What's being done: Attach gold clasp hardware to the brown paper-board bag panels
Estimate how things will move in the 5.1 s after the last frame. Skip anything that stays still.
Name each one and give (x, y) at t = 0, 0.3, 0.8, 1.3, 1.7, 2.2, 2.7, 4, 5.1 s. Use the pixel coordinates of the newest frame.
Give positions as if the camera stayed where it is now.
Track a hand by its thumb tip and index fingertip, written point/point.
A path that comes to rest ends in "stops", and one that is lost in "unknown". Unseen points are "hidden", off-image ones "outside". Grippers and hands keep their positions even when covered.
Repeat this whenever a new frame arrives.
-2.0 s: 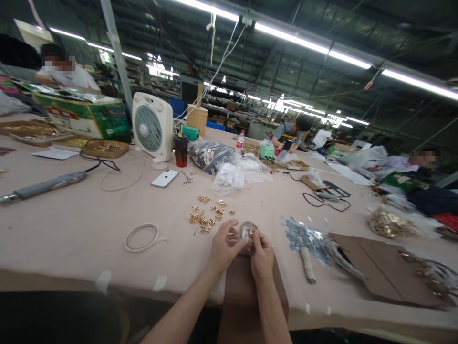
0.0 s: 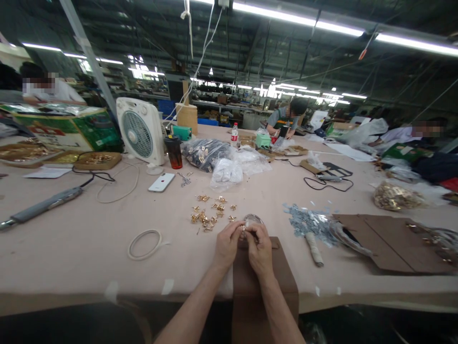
brown bag panel with handle: (263, 289) (263, 289) (263, 289) (263, 289) (263, 289) (263, 289) (263, 306) (264, 320) (263, 319)
gold twist clasp: (244, 226) (245, 228) (245, 229) (250, 226) (248, 226) (246, 230) (274, 240) (262, 245) (258, 247)
left hand: (242, 227)/(246, 224) (242, 227)/(246, 222) (246, 231)/(248, 226) (246, 231)/(248, 225) (246, 233)/(250, 228) (245, 237)/(246, 225) (262, 257)/(262, 250) (268, 276)/(272, 261) (254, 258)/(259, 255)
right hand: (248, 232)/(246, 232) (251, 229)/(247, 225) (251, 229)/(247, 228) (256, 227)/(249, 222) (251, 230)/(245, 226) (251, 241)/(251, 236) (278, 243)/(280, 236) (263, 244)/(261, 242) (261, 246)/(259, 245)

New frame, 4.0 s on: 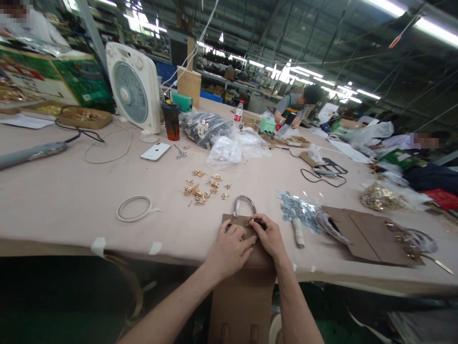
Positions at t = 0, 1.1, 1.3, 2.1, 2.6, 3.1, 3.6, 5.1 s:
brown bag panel with handle: (243, 285) (243, 283) (243, 281) (246, 277) (246, 277) (245, 272) (247, 259) (243, 257)
left hand: (252, 249)/(259, 237) (242, 233)/(246, 231) (236, 227)/(233, 217) (239, 224)/(236, 209) (238, 223)/(236, 208) (239, 223)/(237, 208) (235, 226)/(236, 205) (232, 222)/(231, 212)

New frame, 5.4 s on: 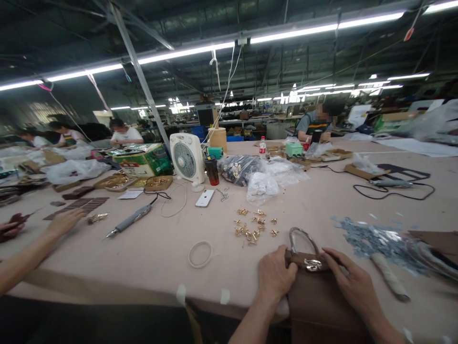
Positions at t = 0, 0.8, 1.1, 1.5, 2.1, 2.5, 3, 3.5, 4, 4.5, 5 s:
brown bag panel with handle: (321, 308) (326, 287) (325, 286) (325, 284) (330, 321) (329, 330) (331, 340) (328, 334) (338, 334) (362, 338) (361, 341)
gold strap-loop fitting: hidden hidden (244, 211) (243, 211) (264, 204) (300, 251) (296, 266) (299, 279) (321, 280) (340, 264) (335, 265)
right hand: (325, 260)/(323, 252) (246, 215)/(247, 204) (244, 214)/(246, 205) (248, 217)/(244, 212) (265, 206)/(262, 199) (304, 251)/(298, 245) (306, 269)/(300, 260) (300, 280)/(297, 276) (327, 287)/(318, 277) (345, 268)/(340, 265) (344, 274)/(337, 267)

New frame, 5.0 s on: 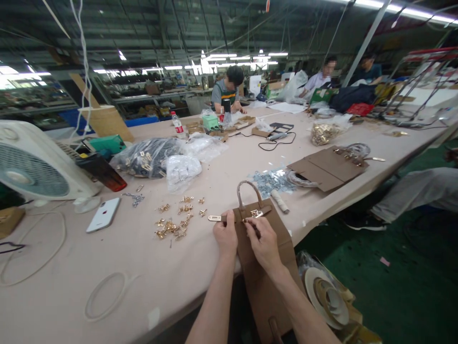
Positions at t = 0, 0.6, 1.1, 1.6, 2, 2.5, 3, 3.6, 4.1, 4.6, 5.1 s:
brown bag panel with handle: (266, 266) (267, 265) (268, 265) (266, 261) (262, 251) (263, 249) (264, 246) (263, 246) (262, 246) (270, 262) (265, 266)
gold strap-loop fitting: hidden hidden hidden hidden hidden hidden hidden (175, 227) (172, 215) (219, 218) (270, 214)
right hand: (249, 224)/(246, 221) (246, 220)/(245, 217) (245, 220)/(242, 216) (239, 224)/(236, 217) (241, 226)/(241, 218) (194, 243)/(190, 234) (184, 228)/(176, 215) (179, 235)/(173, 233) (175, 219)/(170, 220) (220, 223)/(215, 215) (270, 211)/(271, 209)

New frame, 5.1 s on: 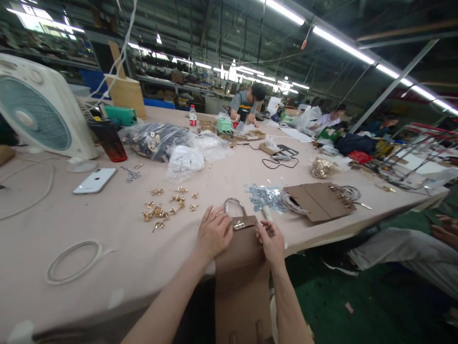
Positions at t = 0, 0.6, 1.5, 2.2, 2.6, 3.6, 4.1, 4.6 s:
brown bag panel with handle: (242, 275) (243, 275) (243, 272) (243, 272) (242, 271) (248, 282) (277, 312) (311, 308)
gold strap-loop fitting: (258, 227) (246, 227) (254, 221) (254, 219) (252, 219) hidden hidden hidden
left hand: (230, 225)/(235, 223) (242, 223)/(245, 223) (233, 214)/(235, 215) (254, 236)/(242, 219) (253, 236)/(243, 218) (229, 223)/(229, 219) (265, 282)/(254, 246) unknown
right hand: (260, 225)/(261, 223) (249, 231)/(244, 226) (256, 220)/(253, 218) (256, 221)/(253, 219) (255, 222)/(252, 219) (262, 239)/(267, 230) (280, 265)/(292, 251) (274, 316)/(275, 283)

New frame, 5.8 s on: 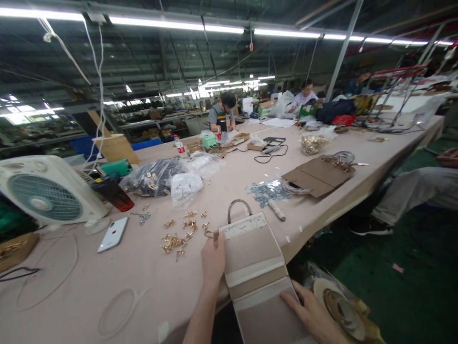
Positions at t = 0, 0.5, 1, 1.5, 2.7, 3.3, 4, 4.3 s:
brown bag panel with handle: (258, 282) (260, 285) (252, 277) (251, 265) (249, 270) (249, 278) stops
left hand: (221, 234)/(223, 234) (220, 238)/(220, 233) (218, 240)/(210, 232) (238, 235)/(237, 232) (243, 239)/(238, 225) stops
right hand: (283, 292)/(277, 287) (272, 223)/(258, 225) (259, 223)/(260, 213) (257, 230)/(250, 228) (273, 199)/(271, 194) (248, 193)/(247, 194) (252, 190)/(251, 191) (252, 191)/(249, 190)

